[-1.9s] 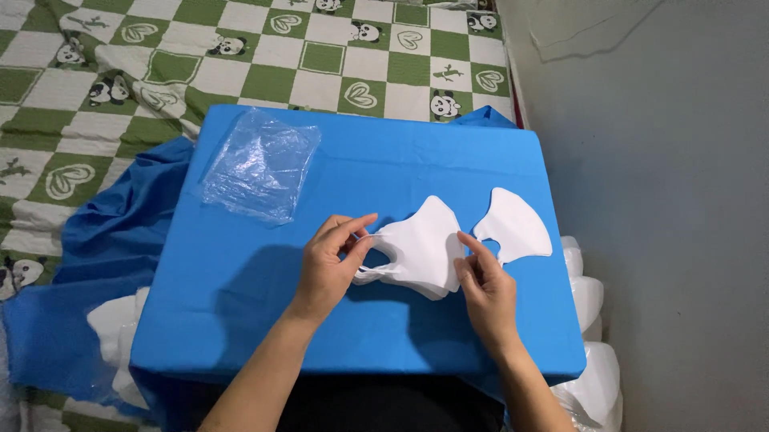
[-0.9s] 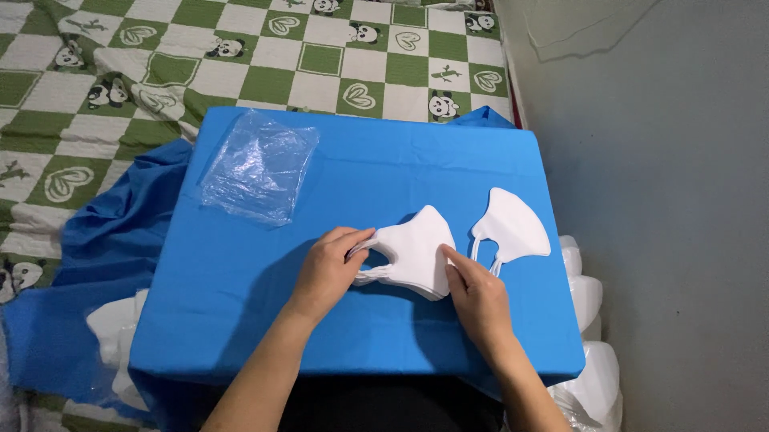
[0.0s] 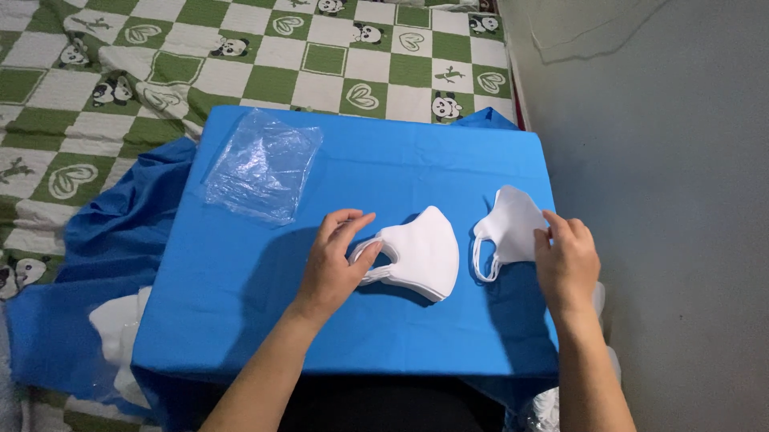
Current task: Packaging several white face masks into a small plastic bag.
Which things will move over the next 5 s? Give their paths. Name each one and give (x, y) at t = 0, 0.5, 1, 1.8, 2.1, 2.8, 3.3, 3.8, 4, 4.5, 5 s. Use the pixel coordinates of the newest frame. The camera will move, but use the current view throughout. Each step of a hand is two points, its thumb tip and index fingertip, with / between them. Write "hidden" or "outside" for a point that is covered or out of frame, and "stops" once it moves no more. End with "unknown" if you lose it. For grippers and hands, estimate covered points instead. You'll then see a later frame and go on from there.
stack of white face masks: (419, 254) (419, 254) (419, 254) (419, 254) (419, 254) (419, 254) (419, 254) (419, 254) (416, 255) (424, 254) (449, 270)
white face mask: (513, 226) (442, 239) (421, 248) hidden hidden hidden hidden hidden hidden hidden hidden
white face mask: hidden (516, 226) (516, 226) (516, 226) (510, 227) (512, 225) (490, 244) (427, 246) hidden hidden hidden
left hand: (381, 245)/(376, 216) (396, 264)/(384, 206) (378, 246)/(384, 224) (380, 253)/(375, 222) (382, 246)/(375, 214) (391, 249)/(393, 222) (440, 259)/(432, 198) (383, 235)/(390, 211) (379, 244)/(382, 220) (426, 254)/(398, 228) (409, 286)/(418, 248)
right hand: (537, 233)/(548, 214) (488, 259)/(494, 229) (458, 264)/(458, 235) (506, 242)/(508, 219) (527, 238)/(548, 212) (526, 232)/(546, 222) (535, 246)/(537, 228) (455, 259)/(469, 227) (449, 263)/(461, 232) (437, 269)/(462, 237) (443, 304)/(458, 244)

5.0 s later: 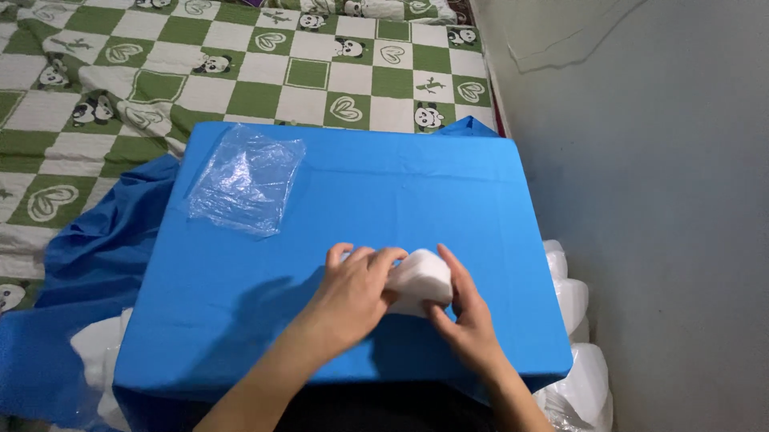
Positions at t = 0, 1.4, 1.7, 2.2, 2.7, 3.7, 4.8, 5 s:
stack of white face masks: (416, 282) (418, 289) (415, 289) (412, 288) (391, 307) stops
small clear plastic bag: (246, 181) (246, 181) (246, 181) (246, 181) (246, 181) (262, 189) (329, 195) (329, 200)
left hand: (394, 296)/(401, 258) (418, 304)/(413, 274) (415, 303)/(414, 270) (413, 300)/(412, 271) (331, 331)/(345, 289) (245, 225)/(253, 198) (316, 235)/(327, 209) (311, 242)/(333, 210)
right hand: (428, 312)/(441, 253) (429, 323)/(454, 261) (430, 323)/(455, 258) (431, 314)/(442, 254) (425, 302)/(436, 257) (416, 305)/(424, 266) stops

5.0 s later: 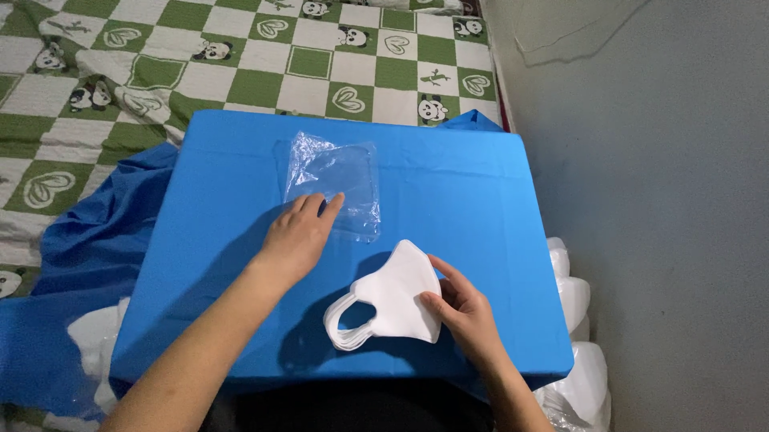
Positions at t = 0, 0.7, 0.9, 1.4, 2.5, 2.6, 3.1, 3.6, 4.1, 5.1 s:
stack of white face masks: (395, 296) (395, 296) (394, 299) (388, 287) (391, 278) (391, 275) (386, 265) (382, 263) (386, 248) (355, 216)
small clear plastic bag: (333, 187) (334, 184) (349, 196) (382, 205) (402, 207) (401, 198) (388, 197) (380, 195) (379, 198) (344, 214)
left hand: (313, 230)/(336, 198) (318, 215)/(332, 194) (336, 220)/(346, 208) (378, 231)/(383, 225) (383, 259)/(356, 225) (392, 258)/(365, 224) (377, 250)/(367, 223) (378, 245)/(362, 222) (358, 238)/(362, 233) (361, 294)/(373, 253)
right hand: (422, 296)/(427, 261) (422, 297)/(427, 260) (422, 299)/(430, 255) (415, 283)/(411, 249) (412, 267)/(426, 233) (412, 267)/(426, 233) (413, 270)/(426, 240) (413, 283)/(385, 249) (423, 255)/(399, 227) (363, 229)/(320, 199)

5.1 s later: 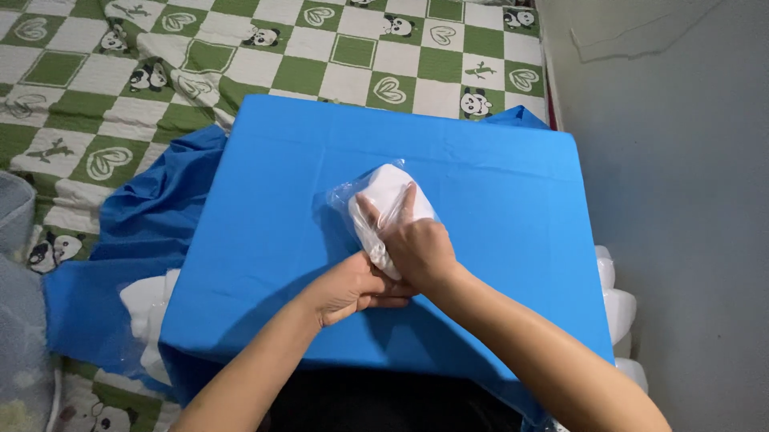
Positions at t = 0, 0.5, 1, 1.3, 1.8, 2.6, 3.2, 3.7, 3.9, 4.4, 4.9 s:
small clear plastic bag: (381, 210) (390, 211) (388, 212) (389, 213) (397, 214) stops
left hand: (392, 292)/(406, 251) (382, 288)/(380, 252) (365, 245)/(362, 227) (377, 253)/(384, 253) (388, 262)/(396, 234) (369, 249)/(381, 200) (375, 250)/(373, 202) (379, 246)/(377, 243) (382, 255)/(378, 258) (390, 250)/(373, 201) (381, 257)/(387, 231)
right hand: (398, 226)/(357, 193) (399, 230)/(386, 194) (399, 253)/(379, 214) (410, 261)/(404, 222) (400, 265)/(407, 228) (394, 296)/(399, 262) (398, 296)/(400, 268) (396, 283)/(406, 241) (395, 283)/(408, 238) (392, 281)/(404, 239) (396, 284)/(411, 242)

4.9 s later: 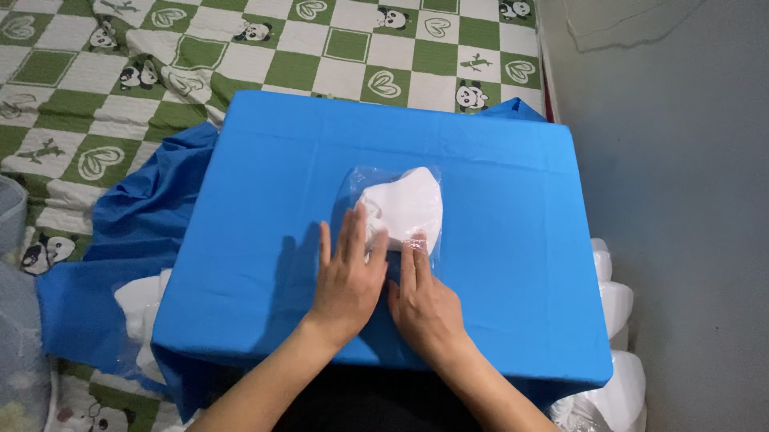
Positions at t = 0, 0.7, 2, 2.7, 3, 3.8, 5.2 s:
stack of white face masks: (401, 212) (409, 216) (418, 231) (421, 232) (433, 228) (445, 234) (444, 229)
small clear plastic bag: (398, 214) (406, 219) (418, 235) (420, 234) (431, 232) (442, 237) (441, 228)
left hand: (379, 255)/(384, 229) (368, 234)/(380, 215) (391, 182)/(374, 172) (389, 194)/(381, 169) (423, 272)/(414, 211) (417, 255)/(430, 229) (401, 256)/(394, 244)
right hand: (395, 282)/(409, 239) (399, 307)/(404, 275) (420, 256)/(442, 211) (428, 257)/(457, 211) (424, 267)/(450, 215) (432, 342)/(436, 299) (477, 268)/(483, 261)

